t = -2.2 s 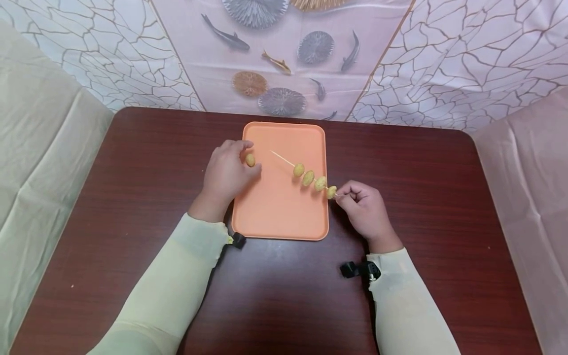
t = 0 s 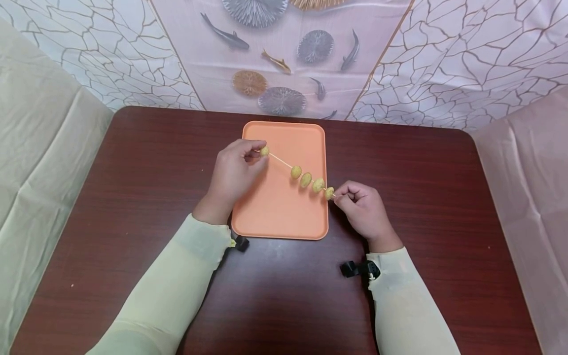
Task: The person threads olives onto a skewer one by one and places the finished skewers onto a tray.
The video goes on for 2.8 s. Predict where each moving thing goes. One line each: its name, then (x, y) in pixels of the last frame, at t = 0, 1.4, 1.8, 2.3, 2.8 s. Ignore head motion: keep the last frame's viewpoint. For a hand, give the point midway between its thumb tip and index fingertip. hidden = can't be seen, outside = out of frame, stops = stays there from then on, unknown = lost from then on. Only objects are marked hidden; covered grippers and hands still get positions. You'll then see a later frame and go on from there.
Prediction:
green olive: (264, 151) (280, 164) (283, 167) (283, 167) hidden
left hand: (272, 150) (288, 166) stops

